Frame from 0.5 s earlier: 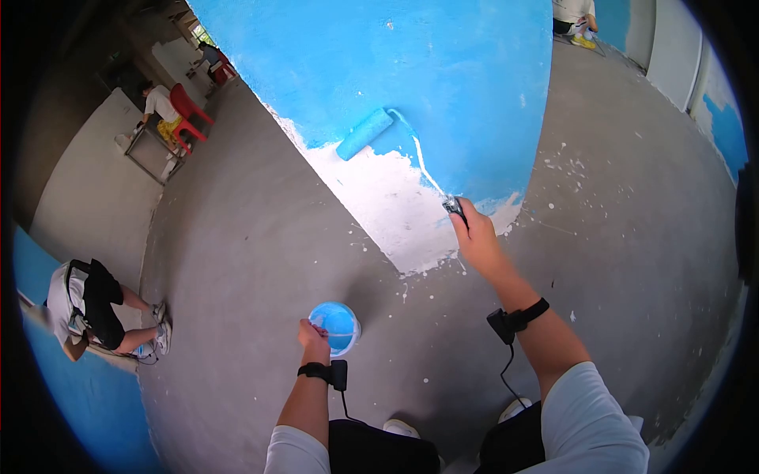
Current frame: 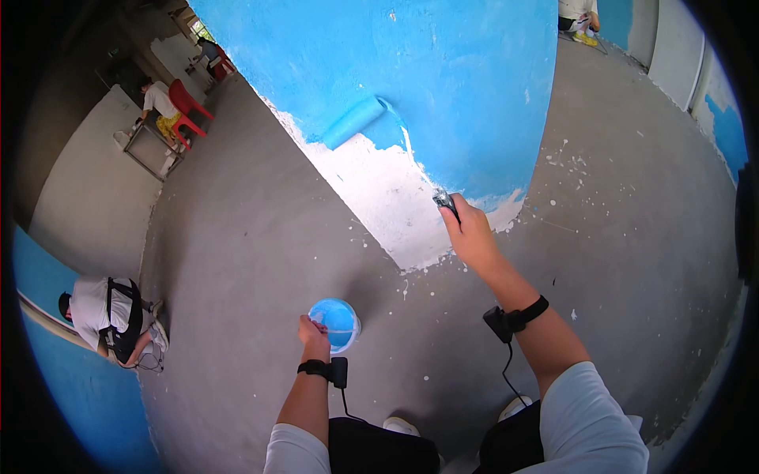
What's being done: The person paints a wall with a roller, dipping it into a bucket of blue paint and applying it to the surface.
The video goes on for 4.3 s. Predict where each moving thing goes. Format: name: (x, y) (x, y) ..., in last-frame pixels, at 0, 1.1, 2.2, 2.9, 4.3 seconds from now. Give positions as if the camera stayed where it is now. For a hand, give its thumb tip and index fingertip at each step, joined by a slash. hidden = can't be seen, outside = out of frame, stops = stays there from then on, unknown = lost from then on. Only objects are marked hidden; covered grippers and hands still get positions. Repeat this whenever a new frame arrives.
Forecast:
blue paint roller: (388, 140) (416, 174) (436, 210) (415, 182) (417, 176)
right hand: (443, 211)/(448, 205) (463, 226)/(466, 219) (466, 254)/(468, 261) (446, 240)/(447, 250) (452, 239)/(450, 248)

